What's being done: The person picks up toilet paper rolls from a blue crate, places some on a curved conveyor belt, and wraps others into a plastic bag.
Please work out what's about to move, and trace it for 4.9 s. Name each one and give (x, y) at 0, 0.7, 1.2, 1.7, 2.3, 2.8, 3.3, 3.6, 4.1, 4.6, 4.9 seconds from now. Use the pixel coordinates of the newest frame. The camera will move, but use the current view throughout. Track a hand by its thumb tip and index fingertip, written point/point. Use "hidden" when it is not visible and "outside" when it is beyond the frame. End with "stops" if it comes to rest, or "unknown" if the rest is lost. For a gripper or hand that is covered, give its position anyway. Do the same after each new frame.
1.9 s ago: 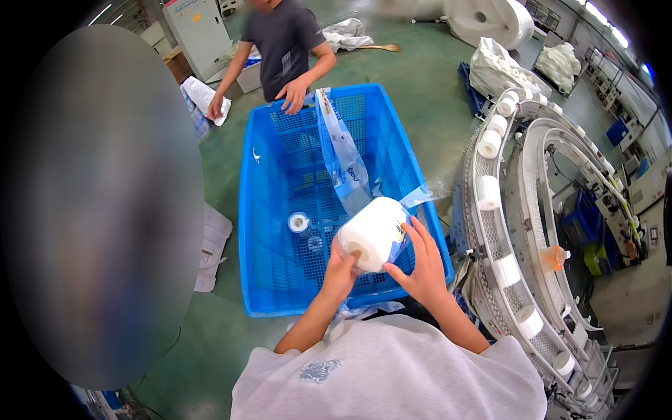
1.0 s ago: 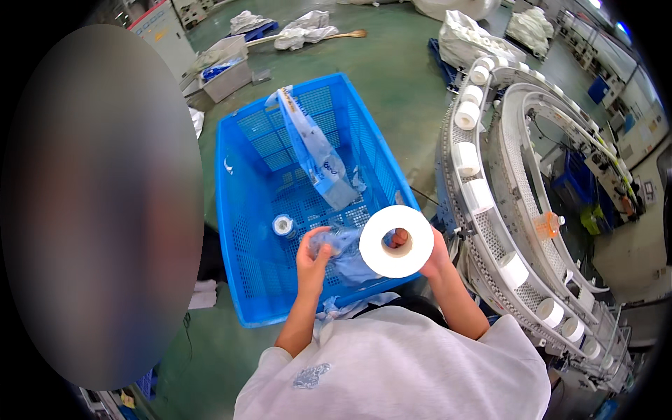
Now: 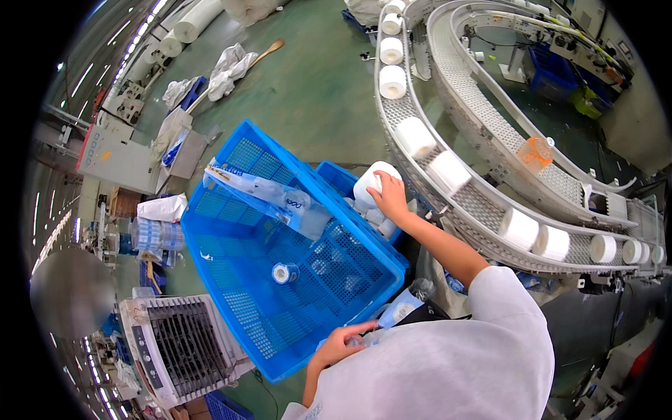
white toilet paper roll: (284, 273) (284, 273) (288, 272) (327, 264) (323, 277) (324, 288) (329, 291) (351, 314) (345, 302) (341, 286) (377, 301)
crumpled blue plastic wrapping: (368, 336) (302, 303) (315, 283) (313, 291) (336, 313) (337, 322) (342, 321) (343, 333) (355, 338) (351, 319) (345, 299)
left hand: (364, 347)/(373, 327) (293, 290)/(287, 290) (307, 273)/(302, 266) (300, 267)/(302, 257) (333, 286)/(310, 263) (328, 294)/(306, 269) (330, 305)/(302, 269) (330, 314)/(328, 279) (330, 297)/(332, 274) (329, 287)/(345, 272) (357, 299)/(345, 282)
right hand: (370, 190)/(377, 175) (411, 251)/(410, 248) (475, 310)/(477, 306) (342, 278)/(339, 245) (334, 279)/(336, 258) (332, 298)/(337, 268) (351, 297)/(336, 267) (362, 292)/(365, 284) (408, 250)/(407, 238) (402, 299)/(390, 284) (398, 277)/(389, 247)

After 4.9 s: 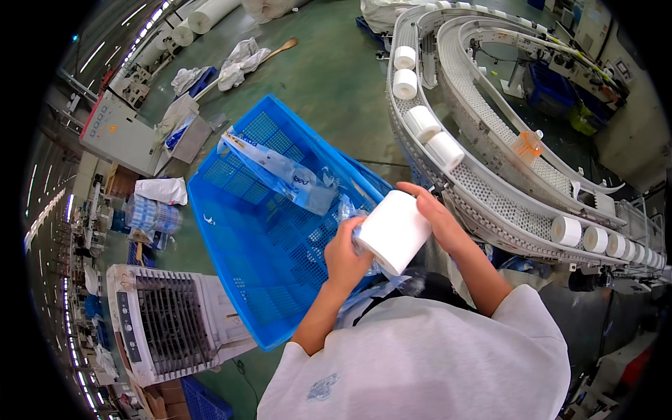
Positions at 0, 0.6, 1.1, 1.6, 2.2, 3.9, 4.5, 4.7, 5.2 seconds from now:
white toilet paper roll: (394, 231) (449, 225) (449, 190) (438, 151) (500, 187) hidden hidden hidden hidden
pair of white toilet paper rolls: hidden hidden hidden (410, 35) (410, 35) (488, 180) (476, 227) (475, 227) (418, 176)
crumpled blue plastic wrapping: (359, 239) (340, 248) (347, 253) (360, 262) (408, 240) (369, 279) (393, 267) (395, 263) (354, 288)
large blue plastic crate: (284, 223) (284, 223) (284, 223) (284, 223) (284, 223) (284, 223) (284, 223) (284, 223) (300, 219)
left hand: (370, 241)/(361, 221) (327, 236)/(326, 236) (331, 238)/(329, 238) (356, 244)/(353, 243) (395, 214)/(404, 224) (350, 253)/(353, 257) (408, 257)/(405, 245) (413, 254)/(409, 241) (363, 280)/(354, 268)
right hand: (415, 204)/(404, 187) (474, 203)/(444, 193) (477, 186)/(463, 169) (446, 157)/(459, 153) (413, 255)/(411, 213) (476, 220)/(490, 190) (462, 284)/(451, 239) (473, 277)/(456, 237) (424, 180)/(411, 175)

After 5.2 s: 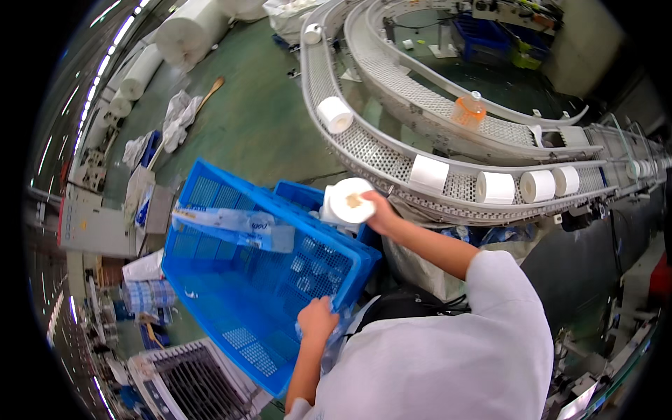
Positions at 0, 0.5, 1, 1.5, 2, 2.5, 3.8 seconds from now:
pair of white toilet paper rolls: (346, 204) (330, 220) hidden hidden hidden hidden hidden
crumpled blue plastic wrapping: (332, 323) (324, 353) (277, 313) (345, 259) (448, 243) (402, 240) hidden
large blue plastic crate: (262, 275) (258, 282) (274, 256) (274, 256) (274, 256) (274, 256) (245, 307)
left hand: (337, 314)/(326, 305) (316, 354)/(310, 347) (274, 299)/(271, 292) (347, 269)/(333, 241) (357, 291)/(356, 276) (367, 303)/(366, 289) (252, 378)/(238, 382)
right hand: (362, 197)/(350, 194) (333, 215)/(333, 220) (291, 246)/(284, 242) (338, 253)/(331, 232) (445, 249)/(450, 240) (397, 247)/(402, 238) (329, 271)/(322, 261)

